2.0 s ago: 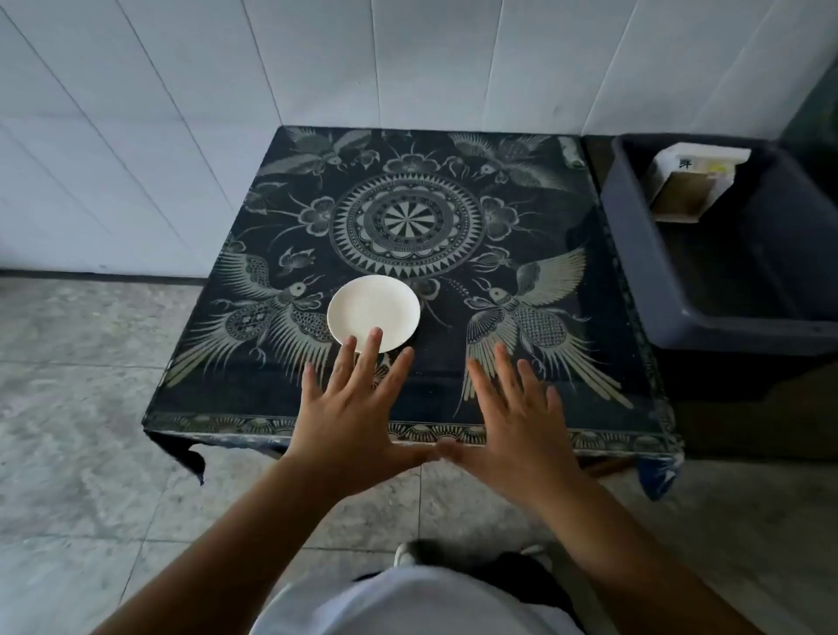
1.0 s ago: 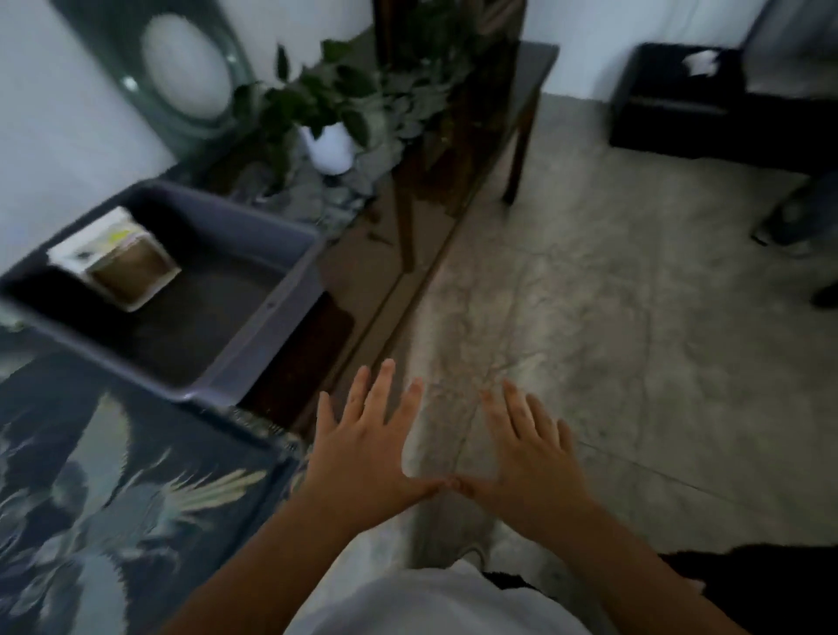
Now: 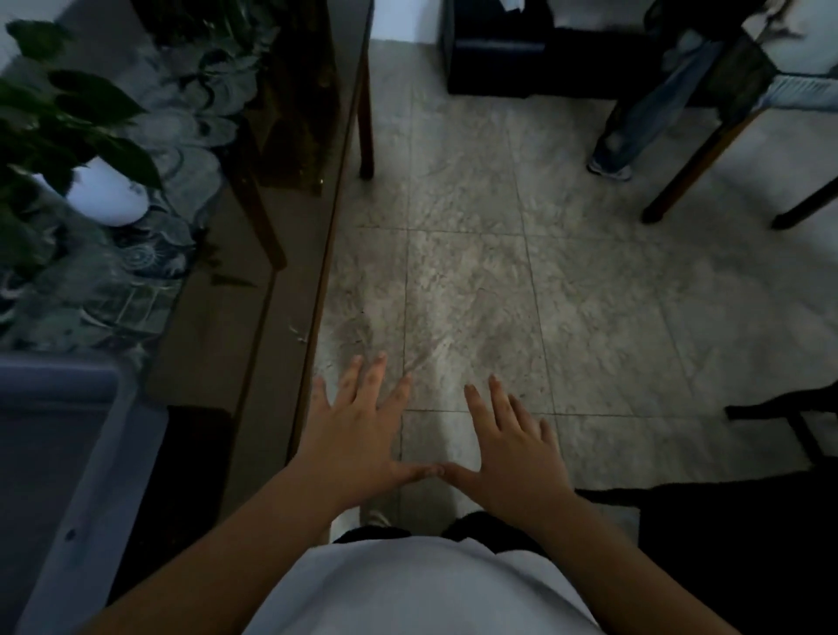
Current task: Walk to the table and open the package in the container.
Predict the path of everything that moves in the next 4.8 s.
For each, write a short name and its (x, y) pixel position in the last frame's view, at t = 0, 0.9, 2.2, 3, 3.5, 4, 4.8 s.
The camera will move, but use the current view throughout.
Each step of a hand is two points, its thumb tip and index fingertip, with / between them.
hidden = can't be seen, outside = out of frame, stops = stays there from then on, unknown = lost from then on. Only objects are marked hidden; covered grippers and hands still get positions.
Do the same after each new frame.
white paper bread bag: outside outside outside outside outside outside (49, 524)
left hand: (444, 464)/(406, 364) (216, 471)/(86, 511) outside outside outside outside (0, 593)/outside
right hand: (432, 463)/(472, 380) (210, 478)/(127, 420) outside outside outside outside (30, 498)/outside

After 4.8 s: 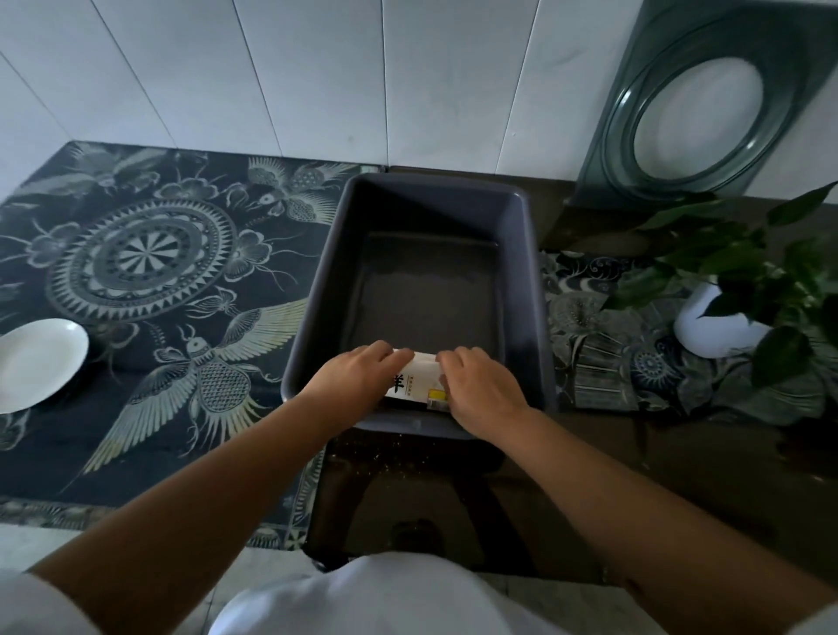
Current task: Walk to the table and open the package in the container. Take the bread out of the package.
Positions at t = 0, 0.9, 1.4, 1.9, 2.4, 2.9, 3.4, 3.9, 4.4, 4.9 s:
white paper bread bag: (420, 381) (414, 379) (416, 381) (409, 377) (416, 378) (405, 344) (407, 354) (396, 346) (406, 333) (394, 333)
left hand: (384, 387)/(405, 350) (381, 377)/(380, 364) (387, 365)/(394, 342) (379, 351)/(397, 338) (397, 386)/(400, 378) (388, 399)/(402, 377) (342, 395)/(357, 367) (344, 374)/(371, 374) (339, 366)/(376, 367) (375, 371)/(385, 349)
right hand: (441, 385)/(442, 362) (454, 376)/(454, 364) (446, 361)/(448, 360) (433, 355)/(438, 370) (423, 351)/(424, 371) (445, 287)/(447, 284) (464, 402)/(481, 378) (423, 336)/(431, 348) (382, 368)/(389, 358) (387, 363)/(392, 360)

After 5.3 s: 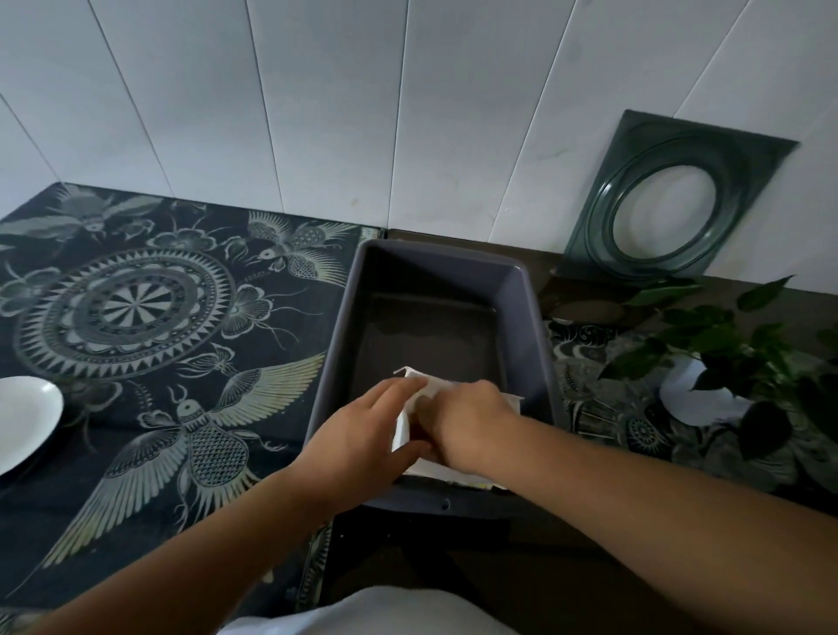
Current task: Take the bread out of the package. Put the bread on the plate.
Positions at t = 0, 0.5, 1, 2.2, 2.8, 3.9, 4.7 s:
white paper bread bag: (452, 427) (481, 482) (481, 482) (481, 482) (481, 482) hidden hidden
stack of bread slices: hidden (490, 366) (460, 409) (416, 557) hidden hidden hidden
left hand: (428, 445)/(424, 374) (483, 373)/(466, 331) (440, 370)/(444, 364) (381, 588)/(363, 517) unknown
right hand: (432, 434)/(427, 422) (468, 362)/(471, 311) (495, 393)/(491, 367) (458, 577)/(433, 491) outside unknown

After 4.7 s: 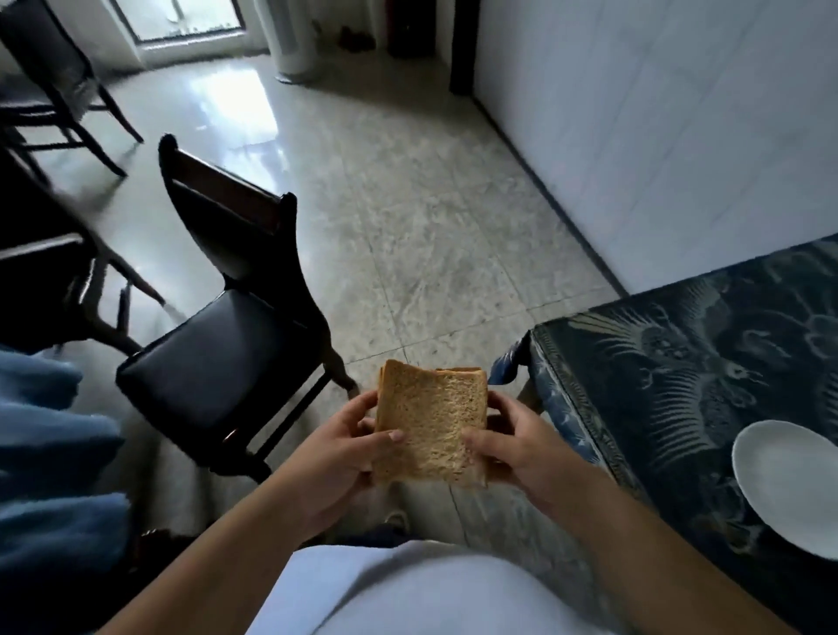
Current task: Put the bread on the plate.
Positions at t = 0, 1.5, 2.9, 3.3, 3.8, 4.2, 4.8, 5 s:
stack of bread slices: (431, 423) (784, 518) outside outside outside outside stops
left hand: (399, 439)/(400, 392) (758, 480)/(761, 478) (826, 449)/(812, 421) (826, 455)/(813, 434) (819, 457)/(809, 437) (819, 463)/(811, 445) (814, 463)/(811, 443) (826, 469)/(823, 447)
right hand: (455, 436)/(460, 402) (811, 552)/(833, 547) outside outside (832, 481)/outside (830, 489)/outside (819, 487)/outside (816, 488)/outside

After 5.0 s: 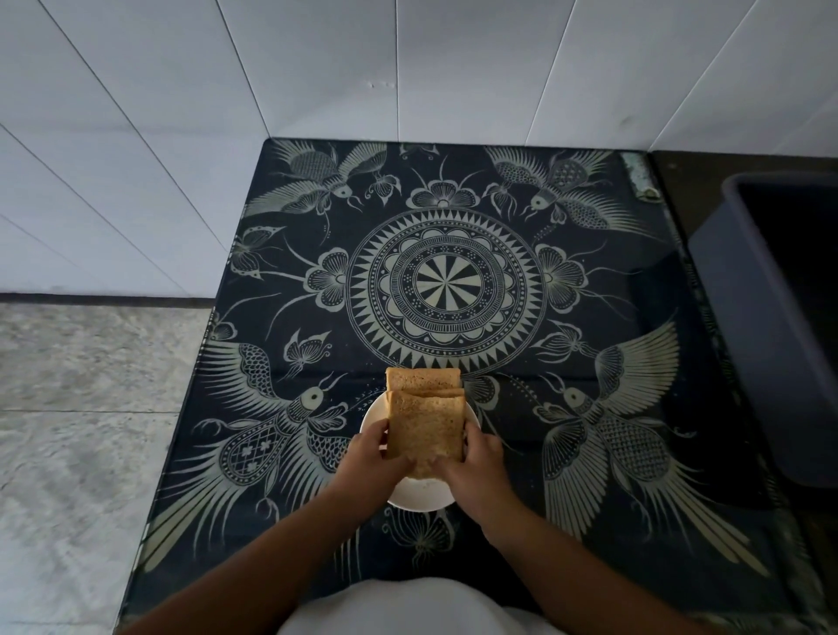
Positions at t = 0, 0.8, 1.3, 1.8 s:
stack of bread slices: (426, 423) (424, 440) stops
left hand: (414, 458)/(403, 422) (398, 486)/(397, 457) (397, 491)/(400, 470) (415, 471)/(409, 436)
right hand: (430, 455)/(456, 416) (432, 478)/(445, 449) (424, 489)/(453, 452) (425, 465)/(442, 418)

